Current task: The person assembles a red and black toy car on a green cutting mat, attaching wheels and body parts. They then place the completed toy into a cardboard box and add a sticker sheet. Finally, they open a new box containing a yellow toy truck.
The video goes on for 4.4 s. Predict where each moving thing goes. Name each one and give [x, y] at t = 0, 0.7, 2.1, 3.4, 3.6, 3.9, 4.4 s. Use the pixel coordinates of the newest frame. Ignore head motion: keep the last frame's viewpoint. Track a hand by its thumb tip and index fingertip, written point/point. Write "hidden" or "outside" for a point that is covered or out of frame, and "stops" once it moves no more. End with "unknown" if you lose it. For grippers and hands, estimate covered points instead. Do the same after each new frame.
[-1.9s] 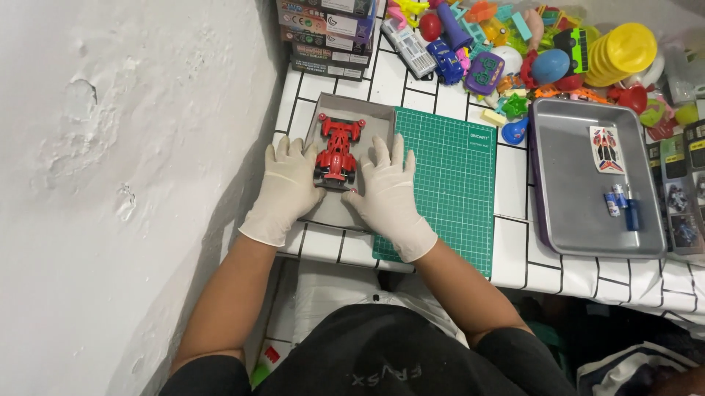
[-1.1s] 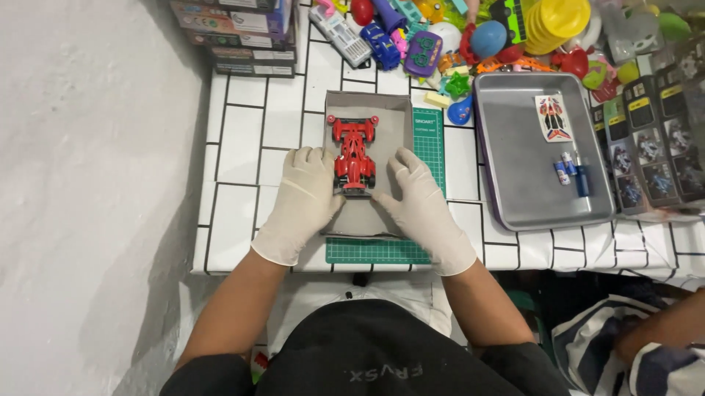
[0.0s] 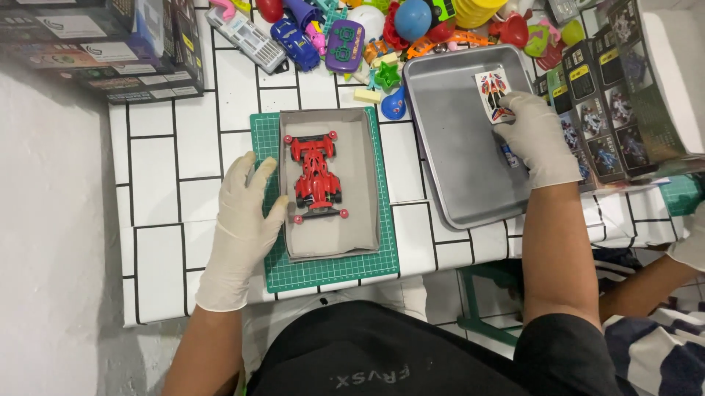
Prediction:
red and black toy car: [315, 177] [312, 176] [314, 189] [310, 163] [312, 169] [313, 171] [383, 129]
shallow grey cardboard box: [329, 184] [329, 184] [328, 187] [327, 178] [328, 184] [331, 186] [403, 153]
red and black sticker sheet: [496, 95] [441, 110] [343, 156] [343, 156] [341, 158] [344, 157] [428, 121]
left hand: [283, 195]/[272, 159] [303, 199]/[296, 167] [322, 241]/[311, 192] [289, 190]/[262, 163] [282, 202]/[275, 175] [284, 204]/[278, 174] [349, 156]/[334, 113]
right hand: [497, 127]/[498, 103] [463, 130]/[458, 133] [363, 217]/[371, 187] [368, 200]/[373, 171] [368, 204]/[373, 172] [377, 199]/[375, 167] [454, 201]/[463, 153]

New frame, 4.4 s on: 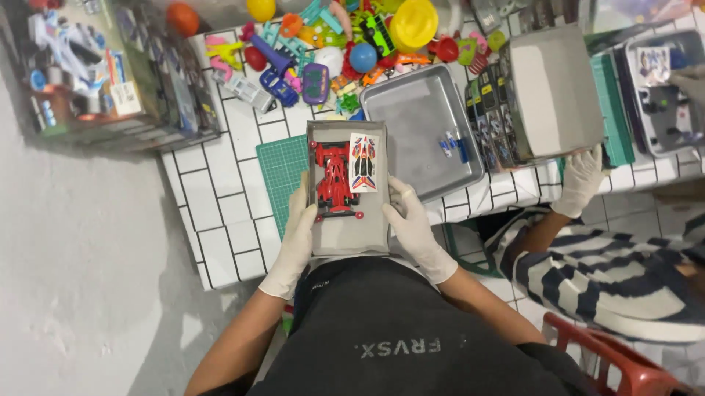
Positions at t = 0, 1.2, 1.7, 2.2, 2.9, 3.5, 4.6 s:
red and black toy car: [334, 179] outside outside outside outside outside outside
shallow grey cardboard box: [348, 188] outside outside outside outside outside outside
red and black sticker sheet: [363, 163] outside outside outside outside outside outside
left hand: [315, 204]/[306, 173] outside/[648, 369] outside outside outside outside outside
right hand: [384, 207]/[389, 176] outside outside outside outside outside outside

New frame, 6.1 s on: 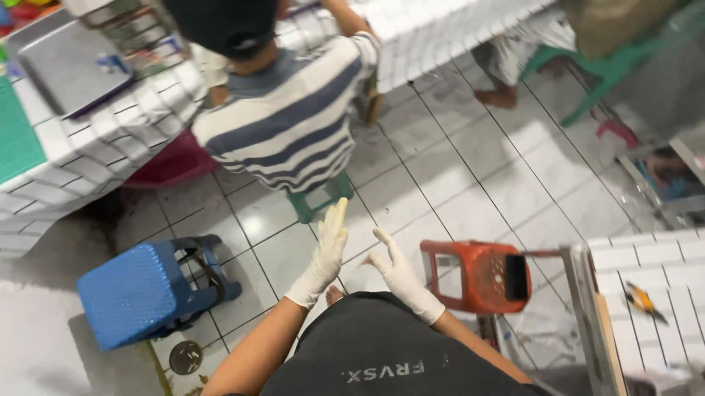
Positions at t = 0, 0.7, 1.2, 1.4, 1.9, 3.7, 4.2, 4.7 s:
left hand: [342, 229]/[344, 203] [213, 170]/[230, 162] [88, 178]/[122, 181] [63, 166]/[100, 167] outside/[13, 148] outside outside outside
right hand: [370, 255]/[377, 227] [264, 198]/[273, 175] [226, 182]/[259, 161] [161, 187]/[184, 181] [32, 122]/[45, 137] unknown

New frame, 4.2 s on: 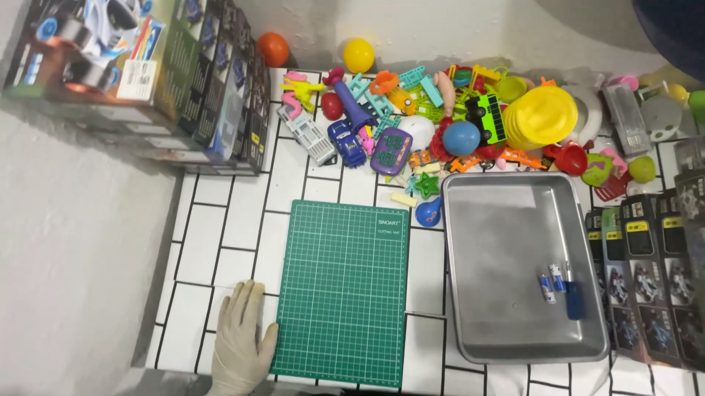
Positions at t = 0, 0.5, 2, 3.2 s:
printed toy car box lid: [90, 42] [90, 42] [197, 262] [238, 276]
left hand: [273, 321]/[259, 286] [235, 325]/[217, 285] [119, 361]/[112, 316] [227, 356]/[190, 316]

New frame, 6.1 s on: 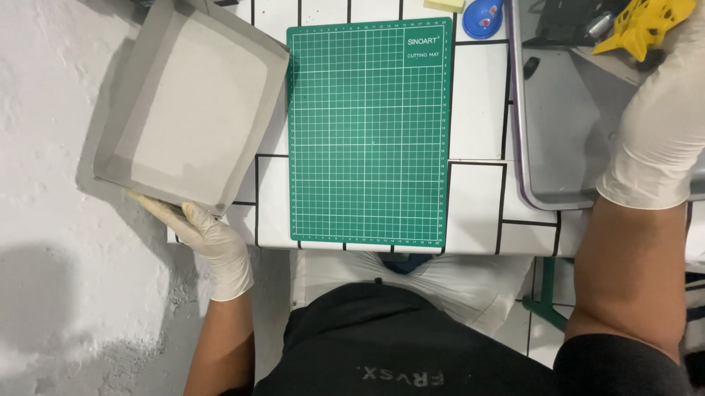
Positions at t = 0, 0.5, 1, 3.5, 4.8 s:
printed toy car box lid: [193, 108] [195, 110] [196, 110] [209, 127] hidden
plain grey cardboard box base: hidden hidden hidden [594, 90] [183, 139]
yellow toy vehicle body: [647, 24] [640, 21] [567, 97] stops
black toy chassis and parts: [573, 20] [572, 21] hidden hidden [484, 24]
left hand: [180, 204]/[132, 198] [183, 203]/[135, 196] [190, 204]/[140, 196] [228, 233]/[207, 196] [156, 208]/[125, 157]
right hand: [695, 9]/outside [666, 9]/outside unknown

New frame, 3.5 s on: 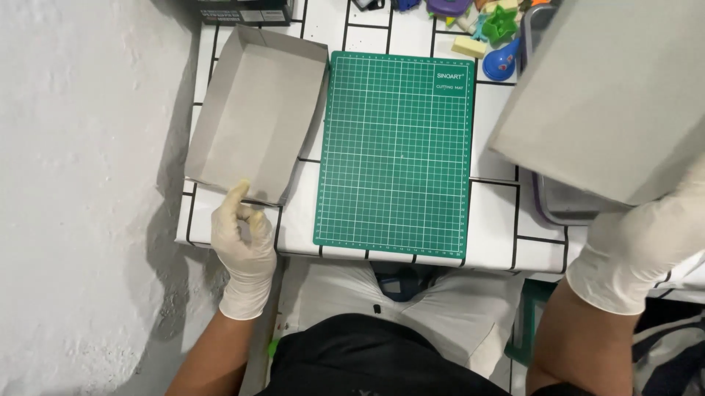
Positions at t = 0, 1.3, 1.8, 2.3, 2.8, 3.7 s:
plain grey cardboard box base: [611, 99] [235, 122] [245, 117] [249, 116] [251, 116] [255, 116]
left hand: [260, 218]/[240, 183] [190, 186]/[170, 133] [208, 181]/[188, 134] [209, 180]/[195, 137] [214, 182]/[202, 142] [228, 186]/[218, 156]
right hand: [694, 140]/outside [267, 199]/[285, 141] [287, 188]/[298, 140] [302, 186]/[303, 150] [303, 184]/[302, 156] [305, 200]/[295, 178]

